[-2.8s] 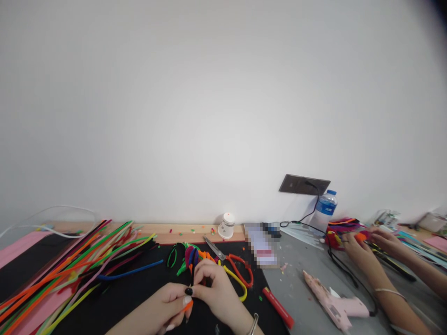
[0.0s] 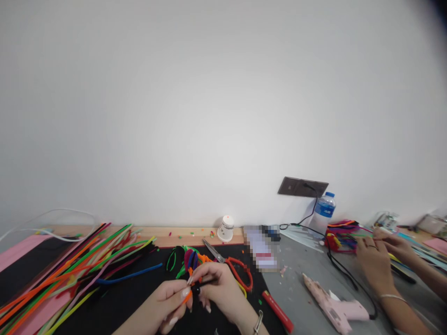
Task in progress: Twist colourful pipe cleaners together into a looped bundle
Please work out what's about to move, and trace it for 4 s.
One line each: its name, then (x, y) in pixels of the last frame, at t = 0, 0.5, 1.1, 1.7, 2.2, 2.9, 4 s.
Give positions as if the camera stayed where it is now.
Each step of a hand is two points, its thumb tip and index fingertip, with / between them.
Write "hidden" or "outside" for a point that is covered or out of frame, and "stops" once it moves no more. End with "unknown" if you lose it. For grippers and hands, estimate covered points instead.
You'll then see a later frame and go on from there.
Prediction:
orange and black pipe cleaner bundle: (189, 296) (190, 298) (182, 286) (187, 291) (190, 289) (185, 286) (177, 276)
left hand: (191, 284)/(190, 306) (194, 288)/(191, 310) (189, 275)/(191, 287) (188, 276)/(191, 275) (189, 275)/(186, 276) (186, 274)/(181, 285) (176, 265)/(173, 273)
right hand: (196, 293)/(194, 281) (193, 291)/(201, 298) (213, 256)/(203, 269) (194, 282)/(192, 284) (198, 281)/(190, 286) (195, 288)/(193, 292) (195, 292)/(192, 304)

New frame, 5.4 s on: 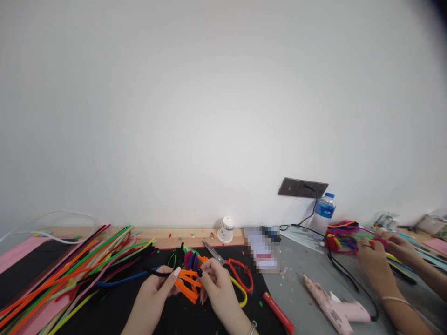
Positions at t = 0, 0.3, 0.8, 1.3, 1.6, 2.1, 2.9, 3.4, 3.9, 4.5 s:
orange and black pipe cleaner bundle: (185, 282) (185, 282) (184, 285) (189, 286) (185, 283) (187, 287) (190, 293) (195, 302) (194, 287) (193, 289)
left hand: (182, 270)/(180, 277) (184, 271)/(180, 284) (184, 272)/(179, 284) (187, 274)/(188, 268) (185, 272)/(184, 267) (189, 277)/(189, 279) (191, 278)/(193, 287) (197, 294)/(189, 307) (194, 285)/(184, 299) (196, 288)/(183, 301)
right hand: (199, 272)/(201, 279) (201, 272)/(205, 285) (193, 279)/(191, 294) (200, 267)/(202, 279) (191, 281)/(193, 280) (201, 268)/(204, 277) (200, 269)/(203, 278) (201, 268)/(203, 274) (202, 269)/(207, 282) (207, 271)/(209, 283)

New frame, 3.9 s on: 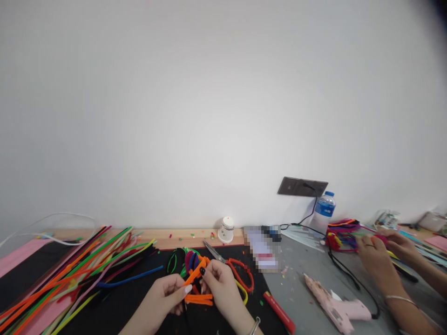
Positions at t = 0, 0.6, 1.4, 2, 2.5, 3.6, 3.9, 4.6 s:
orange and black pipe cleaner bundle: (194, 287) (194, 289) (185, 268) (193, 279) (195, 281) (194, 277) (194, 283) (194, 287)
left hand: (194, 285)/(184, 298) (196, 287)/(184, 300) (183, 270)/(174, 288) (191, 281)/(182, 300) (193, 285)/(181, 302) (194, 285)/(190, 301) (193, 287)/(194, 302) (196, 288)/(194, 307)
right hand: (202, 269)/(207, 282) (207, 271)/(209, 282) (198, 287)/(194, 294) (212, 268)/(215, 278) (209, 266)/(214, 276) (199, 270)/(201, 284) (195, 282)/(197, 286) (200, 280)/(202, 280)

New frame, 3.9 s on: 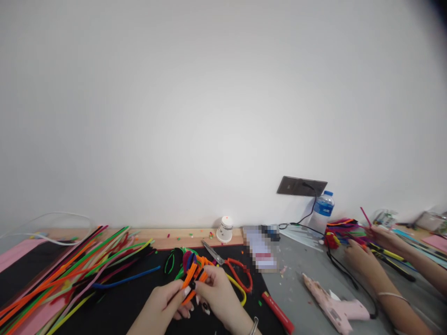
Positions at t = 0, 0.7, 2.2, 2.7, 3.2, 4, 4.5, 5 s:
orange and black pipe cleaner bundle: (191, 284) (192, 288) (186, 307) (186, 308) (184, 310) (185, 303) (182, 314) (189, 297)
right hand: (192, 283)/(195, 287) (198, 281)/(199, 281) (189, 296)/(194, 291) (189, 294)/(198, 308) (191, 301)/(200, 311) (192, 292)/(199, 307) (192, 284)/(200, 300) (196, 284)/(198, 304)

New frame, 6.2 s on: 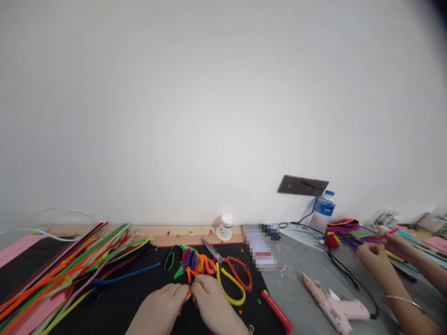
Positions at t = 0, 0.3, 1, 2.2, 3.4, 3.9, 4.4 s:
orange and black pipe cleaner bundle: (189, 294) (188, 295) (175, 316) (190, 293) (182, 303) (187, 289) (187, 291)
left hand: (175, 298)/(182, 308) (173, 301)/(183, 308) (188, 299)/(182, 317) (178, 297)/(189, 301) (193, 286)/(186, 308) (188, 284)/(182, 310) (189, 286)/(182, 311)
right hand: (197, 284)/(196, 298) (199, 290)/(199, 295) (192, 291)/(194, 302) (194, 281)/(197, 296) (196, 277)/(197, 291) (194, 281)/(196, 286) (192, 280)/(196, 287)

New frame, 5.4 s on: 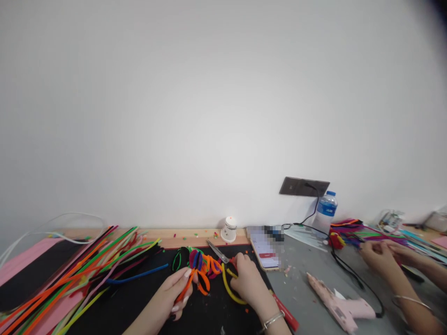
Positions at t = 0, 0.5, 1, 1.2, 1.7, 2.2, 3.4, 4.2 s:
orange and black pipe cleaner bundle: (184, 289) (183, 276) (177, 270) (177, 270) (178, 271) (181, 272) (200, 275) (201, 278)
red and yellow scissors: (233, 262) (233, 260) (211, 273) (208, 279) (206, 282) (210, 280) (233, 262) (233, 262)
left hand: (194, 269)/(194, 284) (188, 264)/(186, 277) (181, 261)/(181, 274) (181, 263)/(180, 277) (183, 266)/(181, 282) (184, 267)/(183, 283) (197, 275)/(190, 284) (201, 281)/(198, 295)

